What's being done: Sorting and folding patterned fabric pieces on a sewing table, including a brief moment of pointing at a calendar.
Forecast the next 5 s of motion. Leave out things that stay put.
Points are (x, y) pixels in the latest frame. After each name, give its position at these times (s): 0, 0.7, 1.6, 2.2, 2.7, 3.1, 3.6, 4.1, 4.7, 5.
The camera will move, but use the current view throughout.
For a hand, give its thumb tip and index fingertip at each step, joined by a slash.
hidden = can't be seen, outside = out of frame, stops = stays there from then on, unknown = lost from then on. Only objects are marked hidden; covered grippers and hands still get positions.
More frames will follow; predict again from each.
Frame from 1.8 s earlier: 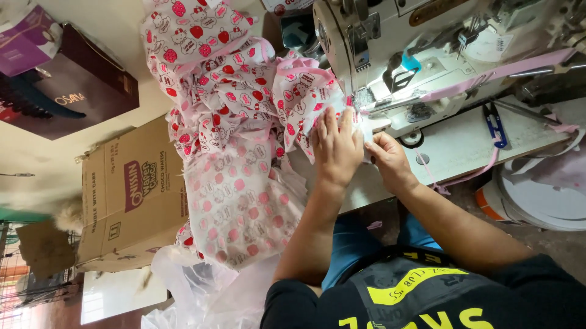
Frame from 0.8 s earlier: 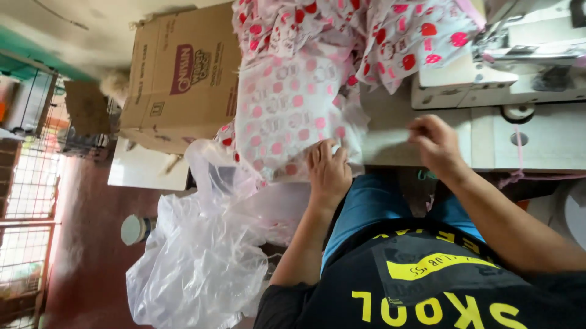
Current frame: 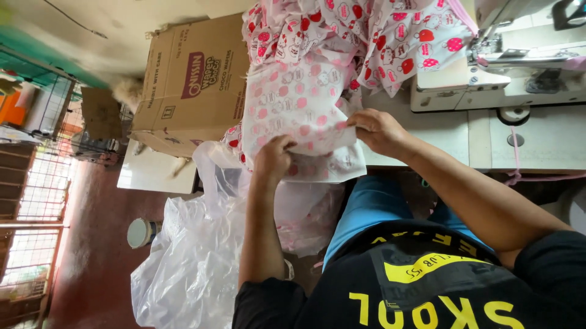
white strawberry-print fabric piece: (298, 108) (293, 114) (383, 126) (391, 116) (443, 105) (461, 123) (427, 84) (424, 89) (420, 77) (425, 89)
left hand: (289, 157)/(297, 145) (312, 159)/(316, 149) (462, 108)/(474, 78) (472, 94)/(480, 78) (436, 101)/(446, 97) (415, 157)/(436, 147) (464, 97)/(472, 76) (463, 69)/(450, 38) (474, 99)/(484, 77) (471, 83)/(469, 56)
right hand: (354, 132)/(347, 128) (341, 149)/(331, 142) (462, 102)/(450, 107) (462, 105)/(459, 104) (479, 101)/(476, 105) (497, 109)/(494, 112) (459, 105)/(457, 104) (459, 100)/(448, 100) (448, 122)/(446, 126) (451, 121)/(448, 121)

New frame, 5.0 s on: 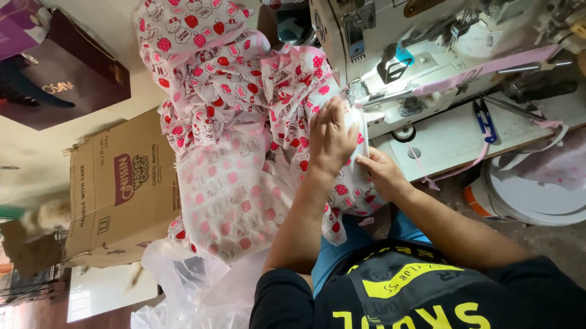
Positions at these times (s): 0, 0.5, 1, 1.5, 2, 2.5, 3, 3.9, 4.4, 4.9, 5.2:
white strawberry-print fabric piece: (320, 142) (333, 132) (313, 113) (305, 102) (296, 93) (296, 107) (296, 107) (296, 107) (296, 107) hidden hidden
white strawberry-print fabric piece: (229, 192) (229, 192) (229, 192) (229, 192) (229, 192) (227, 195) (227, 197) (315, 210) (298, 173) (311, 148) (328, 149)
left hand: (356, 124)/(345, 104) (342, 180)/(342, 181) (348, 133)/(349, 115) (349, 114)/(326, 93) (311, 91)/(301, 85) (291, 216)/(290, 215) (292, 221)/(289, 221) (270, 187)/(280, 182) (354, 143)/(354, 120) (359, 136)/(361, 121) (350, 131)/(356, 119)
right hand: (355, 156)/(353, 157) (371, 135)/(368, 142) (356, 133)/(356, 134) (359, 135)/(356, 140) (371, 142)/(368, 152) (313, 182)/(312, 182) (295, 190)/(285, 184) (401, 145)/(396, 147) (358, 161)/(351, 159) (352, 153)/(352, 147) (360, 149)/(359, 151)

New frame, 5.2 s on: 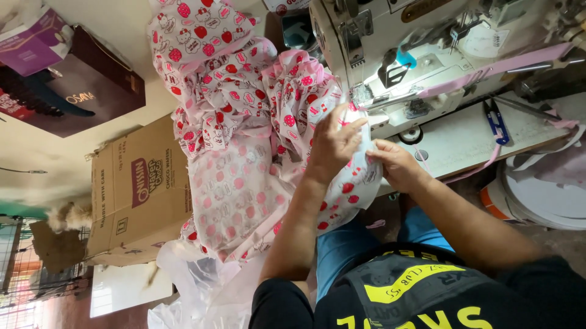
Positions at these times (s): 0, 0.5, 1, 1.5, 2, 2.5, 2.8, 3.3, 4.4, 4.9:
white strawberry-print fabric piece: (334, 151) (354, 153) (331, 150) (335, 160) (319, 149) (333, 148) (318, 130) (327, 141) (318, 115) (305, 102)
left hand: (355, 132)/(361, 121) (355, 181)/(343, 163) (314, 126)/(320, 101) (317, 144)/(314, 126) (357, 140)/(358, 122) (343, 101)/(329, 84) (360, 139)/(364, 122) (357, 116)/(346, 98) (357, 144)/(355, 125) (347, 113)/(325, 92)
right hand: (367, 150)/(366, 152) (377, 152)/(376, 153) (362, 139)/(359, 141) (357, 147)/(353, 149) (359, 151)/(355, 147) (356, 142)/(349, 143) (361, 163)/(357, 164) (360, 164)/(355, 163) (360, 147)/(359, 148) (368, 136)/(366, 143)

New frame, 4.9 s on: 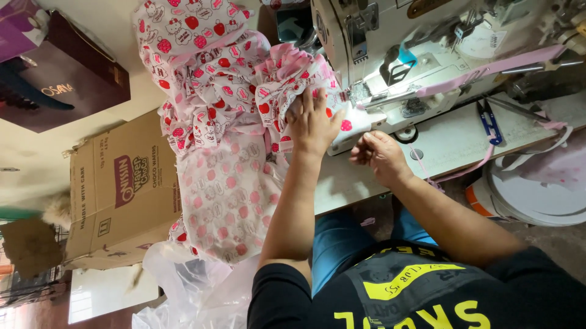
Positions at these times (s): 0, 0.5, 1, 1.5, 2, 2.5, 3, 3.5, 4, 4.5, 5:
white strawberry-print fabric piece: (302, 99) (296, 109) (295, 112) (295, 112) (295, 112) hidden hidden hidden hidden hidden hidden
white strawberry-print fabric piece: (225, 194) (225, 194) (228, 195) (245, 192) (317, 205) (302, 178) (303, 174) (311, 165) (331, 150) (344, 157) (318, 146)
left hand: (342, 112)/(320, 89) (288, 111)/(286, 96) (287, 219)/(283, 219) (241, 244)/(243, 238) (335, 144)/(342, 132) (362, 140)/(363, 121) (362, 141)/(358, 119) (358, 127)/(360, 113) (354, 134)/(362, 124) (321, 181)/(334, 176) (353, 138)/(348, 116)
right hand: (364, 134)/(362, 141) (377, 147)/(376, 154) (299, 195)/(294, 191) (308, 174)/(299, 173) (359, 124)/(351, 134) (351, 167)/(344, 158) (362, 150)/(357, 154) (361, 136)/(359, 138) (369, 142)/(370, 148) (376, 132)/(376, 139) (355, 143)/(352, 144)

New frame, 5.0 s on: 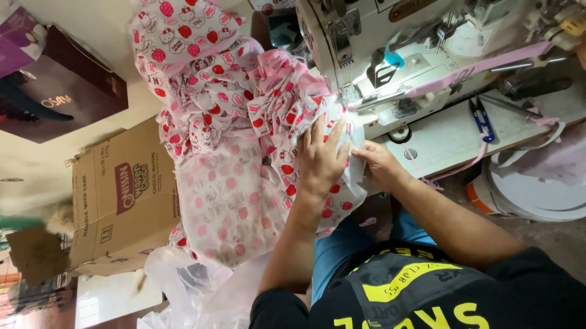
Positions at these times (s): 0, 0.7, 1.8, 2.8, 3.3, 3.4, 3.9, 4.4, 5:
white strawberry-print fabric piece: (311, 151) (312, 142) (330, 150) (340, 165) (321, 135) (317, 130) (292, 122) (283, 107) (268, 72)
left hand: (346, 142)/(340, 120) (325, 93)/(304, 87) (322, 99)/(313, 78) (323, 206)/(329, 197) (287, 126)/(293, 122) (287, 120)/(292, 115) (345, 133)/(338, 111) (317, 101)/(308, 88) (245, 82)/(213, 55)
right hand: (349, 146)/(346, 147) (342, 161)/(339, 162) (357, 144)/(354, 147) (360, 152)/(357, 150) (354, 142)/(350, 142) (350, 142)/(347, 141) (353, 139)/(353, 143) (363, 149)/(361, 157) (359, 165)/(359, 163)

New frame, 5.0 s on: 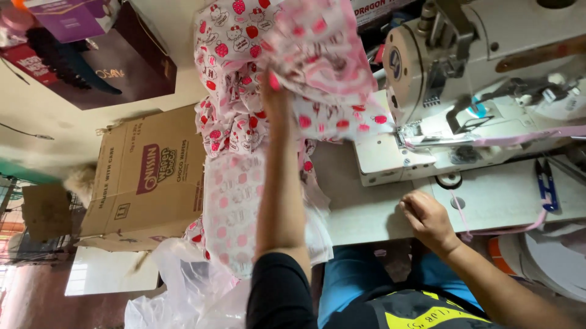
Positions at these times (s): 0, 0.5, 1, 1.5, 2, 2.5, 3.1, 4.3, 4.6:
white strawberry-print fabric piece: (330, 91) (323, 97) (329, 119) stops
white strawberry-print fabric piece: (240, 206) (240, 206) (254, 204) (248, 205) (391, 302) (329, 211) (347, 207) (356, 180) (365, 177)
left hand: (299, 95)/(274, 62) (230, 78)/(228, 53) (304, 249)/(303, 240) (276, 250)/(272, 231) (315, 280)/(321, 281) (394, 190)/(397, 166) (405, 176)/(409, 162) (394, 157)/(387, 134) (383, 128)/(371, 112)
right hand: (401, 205)/(401, 203) (402, 200)/(403, 202) (375, 209)/(375, 209) (279, 238)/(284, 230) (426, 195)/(431, 198) (391, 200)/(388, 200) (392, 203)/(390, 200) (400, 173)/(393, 175) (390, 186)/(385, 185)

